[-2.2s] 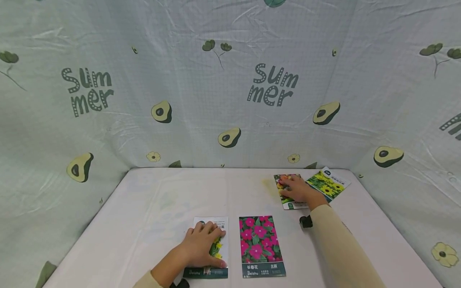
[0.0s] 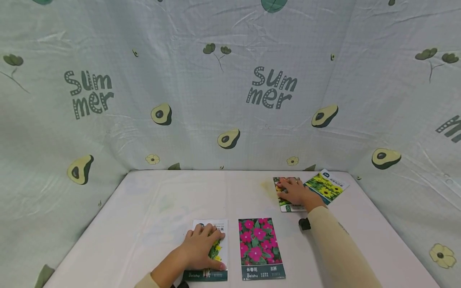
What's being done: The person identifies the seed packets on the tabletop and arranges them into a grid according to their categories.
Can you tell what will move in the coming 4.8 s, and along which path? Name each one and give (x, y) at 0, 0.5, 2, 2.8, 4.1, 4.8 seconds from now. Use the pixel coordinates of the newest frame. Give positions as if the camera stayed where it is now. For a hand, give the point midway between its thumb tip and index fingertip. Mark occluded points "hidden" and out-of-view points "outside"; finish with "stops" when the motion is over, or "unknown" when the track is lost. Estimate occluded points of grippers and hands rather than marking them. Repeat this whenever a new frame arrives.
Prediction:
multicolored flower seed packet: (290, 194) (289, 194) (284, 194) (279, 193) (272, 193) (267, 193)
right hand: (275, 186) (275, 186) (270, 186) (266, 187) (258, 186) (254, 188)

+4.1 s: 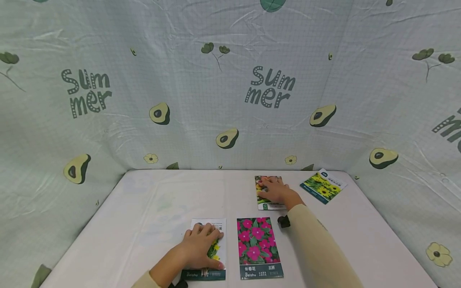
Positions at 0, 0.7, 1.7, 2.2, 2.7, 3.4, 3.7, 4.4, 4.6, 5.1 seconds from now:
multicolored flower seed packet: (270, 193) (266, 193) (259, 192) (256, 192) (253, 193) (247, 193) (244, 193) (240, 193) (238, 193) (235, 193)
right hand: (257, 186) (252, 187) (245, 188) (243, 188) (240, 187) (234, 189) (231, 189) (227, 188) (226, 188) (221, 189)

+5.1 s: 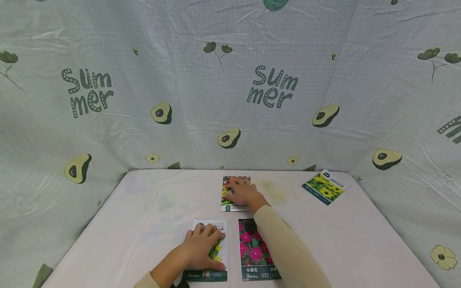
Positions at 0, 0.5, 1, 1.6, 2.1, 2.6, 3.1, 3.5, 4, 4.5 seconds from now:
multicolored flower seed packet: (236, 194) (232, 194) (227, 194) (223, 194) (220, 194) (217, 194) stops
right hand: (223, 189) (218, 190) (213, 191) (210, 191) unknown

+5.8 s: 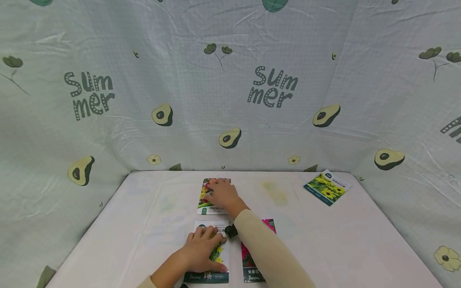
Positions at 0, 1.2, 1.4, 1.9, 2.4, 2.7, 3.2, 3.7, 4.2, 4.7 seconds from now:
right hand: (204, 190) (246, 182) (256, 182) (284, 186) (306, 186) (313, 184) (317, 182) stops

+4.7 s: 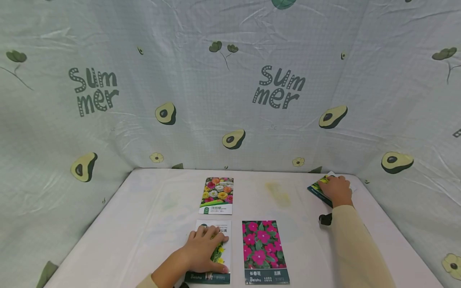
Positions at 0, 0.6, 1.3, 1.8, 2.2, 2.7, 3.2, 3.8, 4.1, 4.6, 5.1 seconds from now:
right hand: (322, 181) (321, 184) (323, 185) (322, 185) (320, 184) (319, 183) (317, 184) (317, 184) (315, 185) (314, 185) (311, 187)

